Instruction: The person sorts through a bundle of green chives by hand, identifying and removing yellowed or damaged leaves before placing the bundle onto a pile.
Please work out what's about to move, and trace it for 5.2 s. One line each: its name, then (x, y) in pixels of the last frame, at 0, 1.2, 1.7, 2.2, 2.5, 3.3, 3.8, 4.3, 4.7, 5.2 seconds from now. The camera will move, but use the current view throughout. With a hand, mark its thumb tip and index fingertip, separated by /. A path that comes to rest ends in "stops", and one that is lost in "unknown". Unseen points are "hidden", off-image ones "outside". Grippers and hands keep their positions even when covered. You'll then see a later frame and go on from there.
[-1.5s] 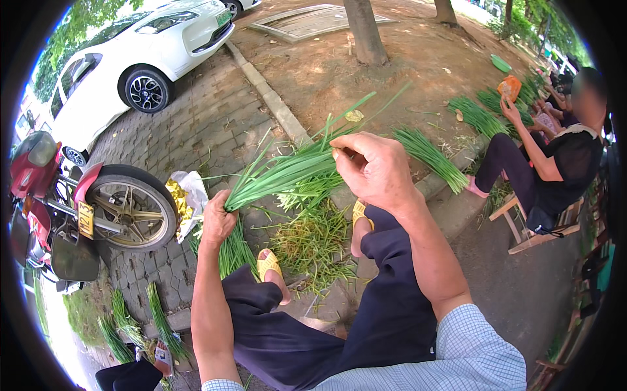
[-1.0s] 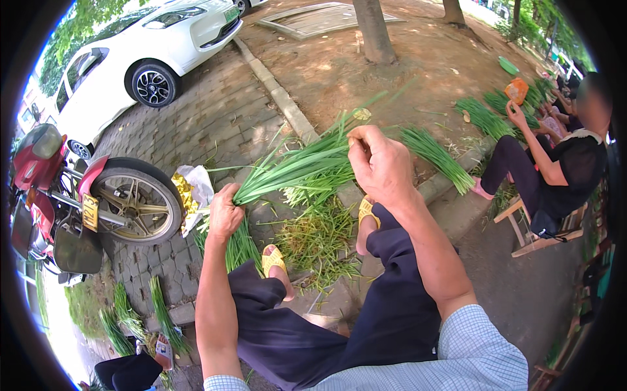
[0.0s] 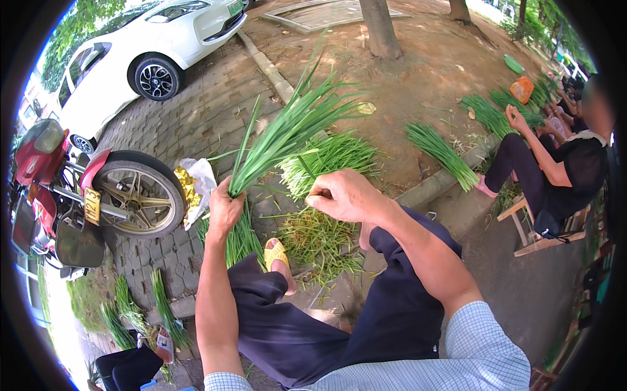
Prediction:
bundle of green chives: (274, 142) (277, 161) (263, 151) (265, 155) (262, 154) (261, 157) (265, 161) (256, 162) (256, 163) (258, 168)
left hand: (242, 191)/(241, 184) (230, 191)/(233, 171) (218, 184)/(215, 173) (218, 184)/(214, 173) (216, 184)/(212, 173) (216, 184)/(213, 174) (217, 187)/(215, 174) (211, 187)/(204, 172) stops
right hand: (318, 199)/(316, 195) (350, 143)/(353, 142) (383, 120)/(382, 118) (386, 113)/(383, 116) (385, 126)/(381, 121) (378, 133)/(377, 126) (381, 125)/(387, 119) (398, 113)/(392, 119) (381, 131)/(381, 135) (406, 110)/(404, 109)

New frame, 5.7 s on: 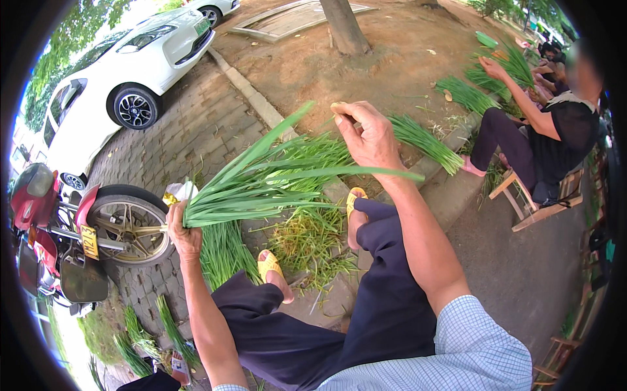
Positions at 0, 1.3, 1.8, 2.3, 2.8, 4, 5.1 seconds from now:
bundle of green chives: (235, 192) (235, 193) (232, 194) (226, 192) (227, 190) (234, 169) (262, 168)
left hand: (195, 212)/(185, 200) (193, 213)/(186, 200) (194, 213)/(185, 201) (190, 214)/(181, 202) (188, 215)/(179, 203) (208, 210)/(206, 199) (236, 213)/(239, 205)
right hand: (340, 117)/(340, 109) (316, 136)/(307, 128) (317, 140)/(310, 130) (334, 147)/(325, 139) (343, 136)/(337, 126) (283, 181)/(282, 159) (303, 141)/(305, 154)

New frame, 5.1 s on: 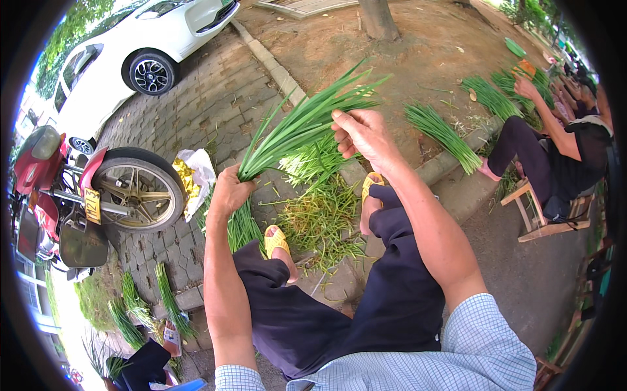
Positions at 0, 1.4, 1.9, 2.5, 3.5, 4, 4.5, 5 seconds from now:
bundle of green chives: (284, 139) (256, 136) (247, 136) (248, 133) (245, 137) (257, 138) (285, 147) (287, 148)
left hand: (251, 184)/(254, 175) (269, 186)/(265, 172) (268, 182)/(261, 170) (269, 183)/(264, 173) (265, 176)/(265, 173) (277, 182)/(276, 174) (292, 197)/(292, 187) (291, 198)/(292, 191)
right hand: (334, 115)/(335, 129) (318, 128)/(317, 134) (334, 120)/(334, 126) (339, 113)/(338, 117) (352, 106)/(347, 110) (361, 99)/(381, 87) (307, 155)/(307, 149) (317, 165)/(319, 162)

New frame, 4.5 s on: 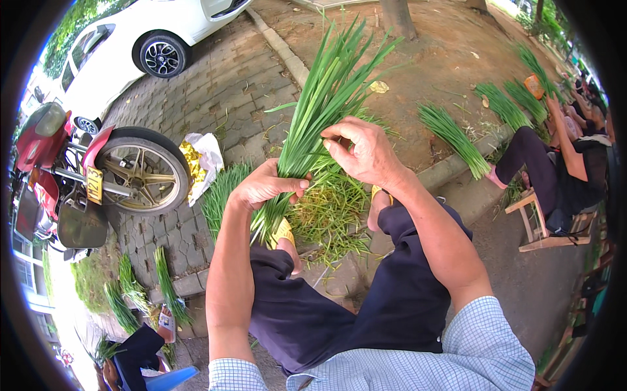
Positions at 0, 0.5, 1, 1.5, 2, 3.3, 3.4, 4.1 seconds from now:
bundle of green chives: (306, 135) (307, 136) (302, 135) (293, 133) (296, 141) (302, 143) (303, 143) (270, 131)
left hand: (310, 186)/(310, 177) (308, 187)/(308, 181) (304, 185)/(303, 178) (297, 183)/(294, 176) (294, 187)/(292, 182) (290, 191)/(288, 187) (290, 191)/(288, 187) (280, 177)/(279, 171)
right hand: (330, 144)/(330, 138) (337, 155)/(339, 152) (332, 162)/(335, 157) (349, 154)/(348, 153) (367, 116)/(356, 111) (358, 140)/(358, 136) (359, 139)/(360, 136) (344, 161)/(341, 160)

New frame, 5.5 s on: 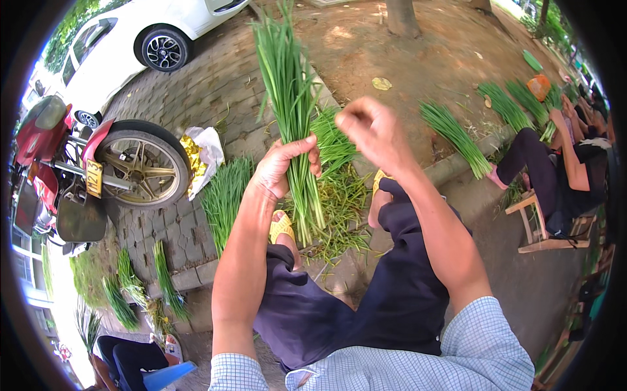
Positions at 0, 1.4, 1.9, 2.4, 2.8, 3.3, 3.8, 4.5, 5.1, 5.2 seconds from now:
bundle of green chives: (293, 122) (299, 120) (295, 119) (285, 124) (288, 126) (291, 130) (291, 130) (291, 130) (275, 124) (271, 123)
left hand: (315, 137)/(317, 140) (291, 116)/(318, 129) (286, 114)/(312, 127) (307, 131)/(307, 128) (309, 132)/(309, 135) (310, 135)/(312, 139) (316, 158)/(313, 139) (317, 162)/(313, 142) (302, 148)/(297, 130) (299, 142)/(294, 127)
right hand: (340, 121)/(345, 118) (316, 151)/(321, 162) (323, 146)/(322, 153) (333, 133)/(330, 140) (333, 127)/(328, 131) (326, 141)/(324, 133) (326, 152)/(320, 145) (323, 160)/(325, 157) (331, 174)/(326, 167) (314, 179)/(309, 174)

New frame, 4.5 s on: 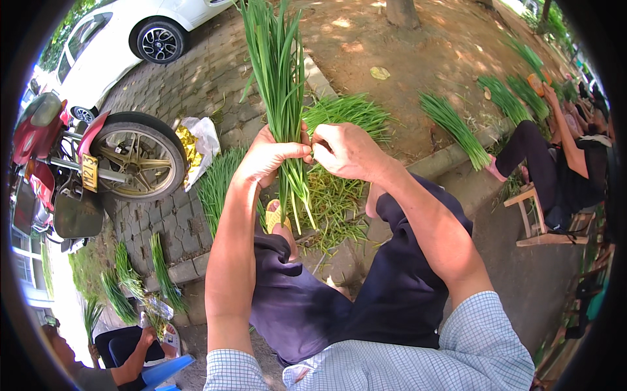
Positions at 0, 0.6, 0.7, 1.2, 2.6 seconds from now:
bundle of green chives: (284, 117) (267, 111) (263, 110) (264, 111) (253, 115)
left hand: (311, 149)/(306, 129) (295, 134)/(290, 117) (292, 129)/(287, 114) (280, 109)/(288, 102) (277, 111)/(275, 94)
right hand: (317, 147)/(319, 144) (326, 162)/(321, 155) (309, 167)/(304, 162) (287, 179)/(293, 179) (291, 160)/(283, 161)

